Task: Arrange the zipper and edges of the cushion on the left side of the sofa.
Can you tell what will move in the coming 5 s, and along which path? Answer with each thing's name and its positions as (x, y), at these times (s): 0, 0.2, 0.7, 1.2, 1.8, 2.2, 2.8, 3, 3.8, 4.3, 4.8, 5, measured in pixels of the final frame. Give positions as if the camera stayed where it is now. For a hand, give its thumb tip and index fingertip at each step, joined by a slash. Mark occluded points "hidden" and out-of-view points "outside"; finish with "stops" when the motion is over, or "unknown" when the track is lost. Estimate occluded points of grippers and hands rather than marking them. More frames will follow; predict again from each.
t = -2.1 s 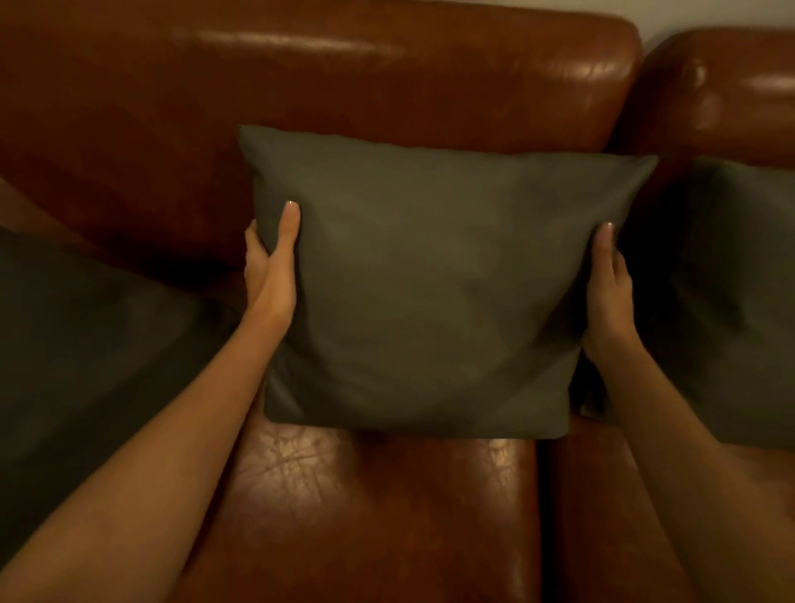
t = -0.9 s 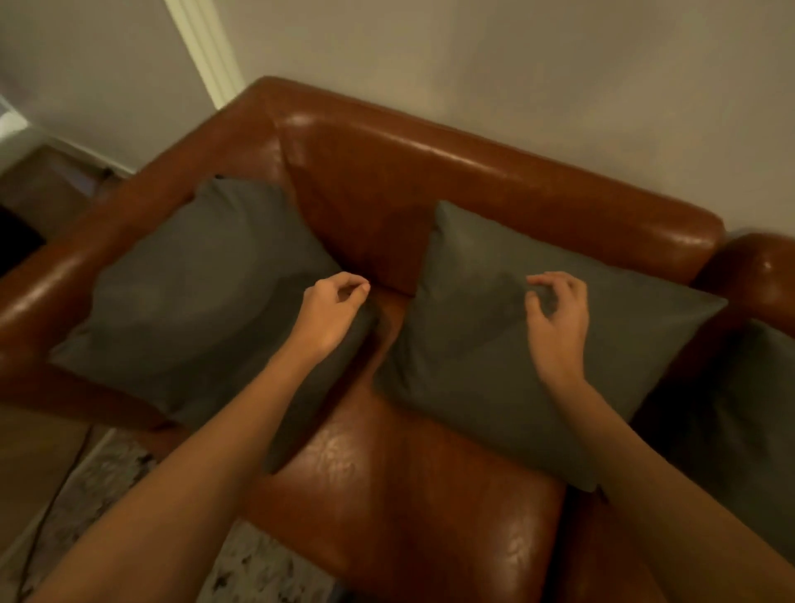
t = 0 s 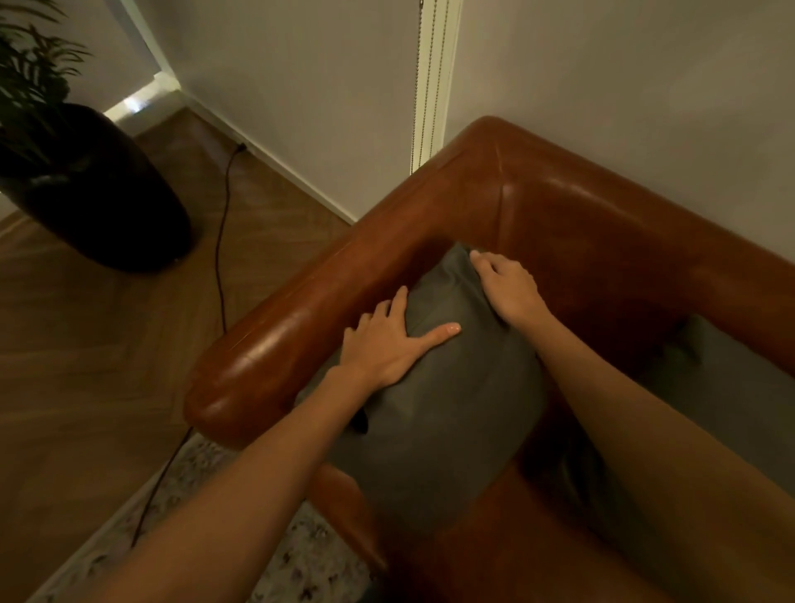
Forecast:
grey square cushion: (435, 392) (436, 392) (434, 423) (439, 422) (450, 431) (453, 430) (452, 428) (452, 427) (446, 408) (440, 393) (447, 407) (455, 406)
left hand: (456, 325)/(405, 285) (457, 329)/(409, 289) (453, 389)/(409, 328) (455, 398)/(412, 337) (547, 368)/(482, 284) (542, 364)/(485, 287) (546, 368)/(491, 296) (544, 366)/(490, 295) (410, 448)/(357, 359) (335, 449)/(331, 426) (330, 469)/(325, 462) (340, 482)/(330, 471)
right hand: (474, 252)/(467, 258) (480, 252)/(468, 268) (481, 313)/(473, 307) (530, 286)/(532, 279) (542, 297)/(554, 283) (548, 282)/(529, 280) (543, 296)/(566, 281) (555, 263)/(532, 270) (494, 263)/(489, 251) (359, 404)/(348, 376) (393, 383)/(389, 376) (340, 444)/(326, 414)

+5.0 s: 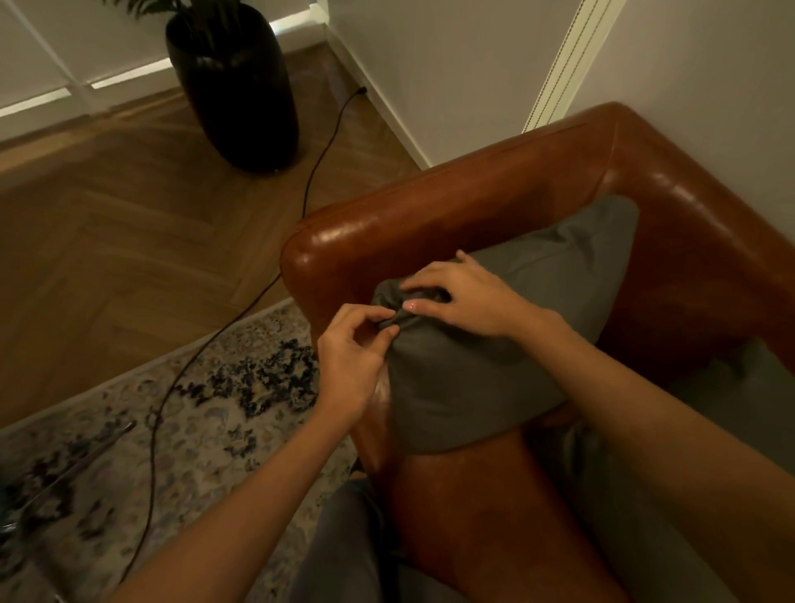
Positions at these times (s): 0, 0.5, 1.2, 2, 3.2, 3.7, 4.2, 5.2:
grey square cushion: (497, 328) (493, 335) (493, 335) (480, 323) (487, 299) (456, 323) (453, 332) (478, 308)
left hand: (395, 327)/(393, 311) (398, 317)/(404, 309) (372, 273)/(389, 283) (394, 260)/(365, 239) (379, 275)/(358, 263) (305, 298)/(337, 322) (483, 287)/(454, 247) (423, 363)/(373, 287)
right hand: (405, 299)/(397, 280) (410, 318)/(406, 313) (428, 267)/(425, 275) (491, 259)/(499, 228) (592, 181)/(574, 209) (351, 290)/(361, 277) (583, 230)/(591, 233) (442, 212)/(432, 209)

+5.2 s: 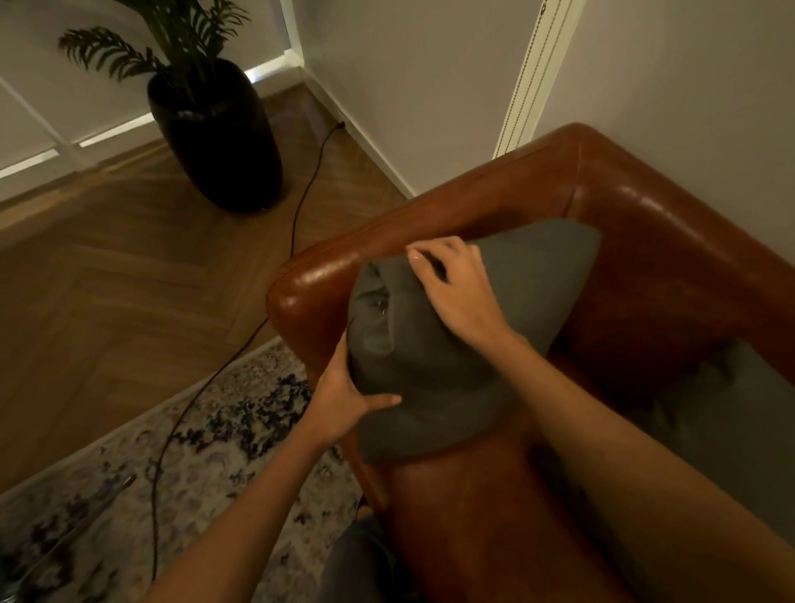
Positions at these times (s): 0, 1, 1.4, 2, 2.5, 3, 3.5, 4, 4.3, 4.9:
grey square cushion: (460, 338) (450, 352) (446, 352) (446, 355) (438, 356) (437, 353) (437, 356) (441, 352) (445, 350) (435, 352)
left hand: (411, 399)/(358, 324) (347, 336)/(346, 310) (351, 344)/(345, 350) (353, 349)/(337, 361) (288, 353)/(282, 368) (313, 325)/(311, 314) (286, 301)/(305, 321) (316, 301)/(329, 293) (329, 312)/(329, 321) (288, 321)/(298, 322)
right hand: (414, 250)/(406, 247) (405, 282)/(400, 270) (342, 344)/(330, 322) (364, 318)/(347, 302) (353, 347)/(339, 304) (335, 325)/(326, 306) (326, 350)/(322, 327) (349, 307)/(346, 285) (400, 280)/(400, 269) (548, 239)/(537, 245)

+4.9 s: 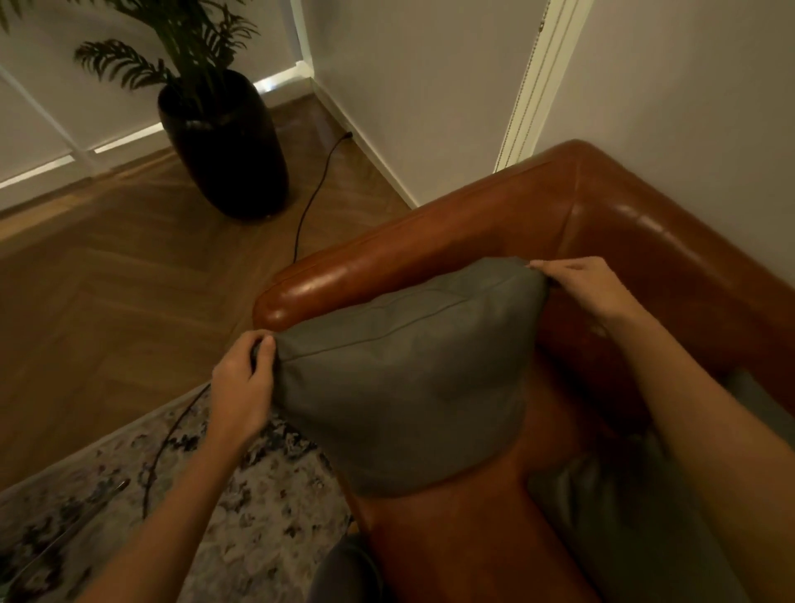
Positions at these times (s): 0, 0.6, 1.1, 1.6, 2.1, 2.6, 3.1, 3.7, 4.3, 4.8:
grey square cushion: (416, 373) (421, 372) (416, 370) (423, 370) (422, 368) (423, 371) (415, 392) (443, 531) (522, 600) (547, 599)
left hand: (268, 337)/(279, 338) (504, 332)/(481, 269) (502, 327)/(479, 267) (502, 323)/(479, 266) (503, 322)/(465, 258) (468, 312)/(431, 270) (446, 360)/(391, 326) (472, 404)/(453, 329) (514, 404)/(512, 386) (583, 476)/(549, 459)
right hand: (536, 260)/(525, 265) (528, 247)/(536, 243) (522, 248)/(527, 256) (525, 261)/(531, 256) (538, 263)/(542, 252) (553, 272)/(543, 265) (539, 265)/(525, 275) (563, 341)/(538, 333) (712, 532)/(708, 527) outside

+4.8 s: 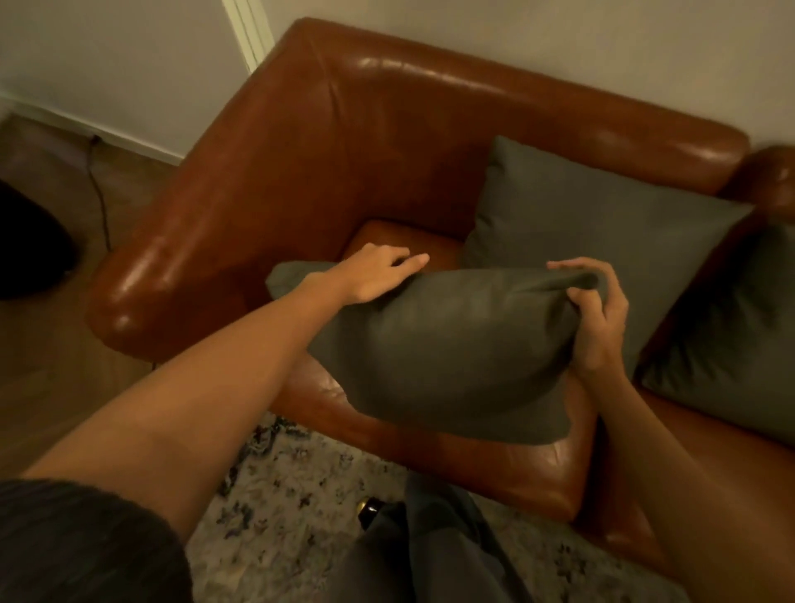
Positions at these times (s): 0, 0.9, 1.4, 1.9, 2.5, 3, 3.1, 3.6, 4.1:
grey square cushion: (447, 344) (360, 352) (284, 363) (280, 301) (300, 262) (316, 235) stops
left hand: (424, 255)/(409, 269) (193, 328)/(191, 361) (127, 406)/(150, 424) (152, 356)/(174, 345) (201, 296)/(216, 299) (211, 269)/(226, 292) (202, 276)/(197, 302) (291, 241)/(238, 224) (268, 231)/(221, 230)
right hand: (569, 288)/(558, 274) (484, 249)/(495, 248) (348, 211)/(366, 213) (312, 146)/(319, 152) (322, 110)/(328, 123) (332, 93)/(351, 127) (337, 99)/(356, 114) (301, 172)/(287, 155) (302, 145)/(292, 119)

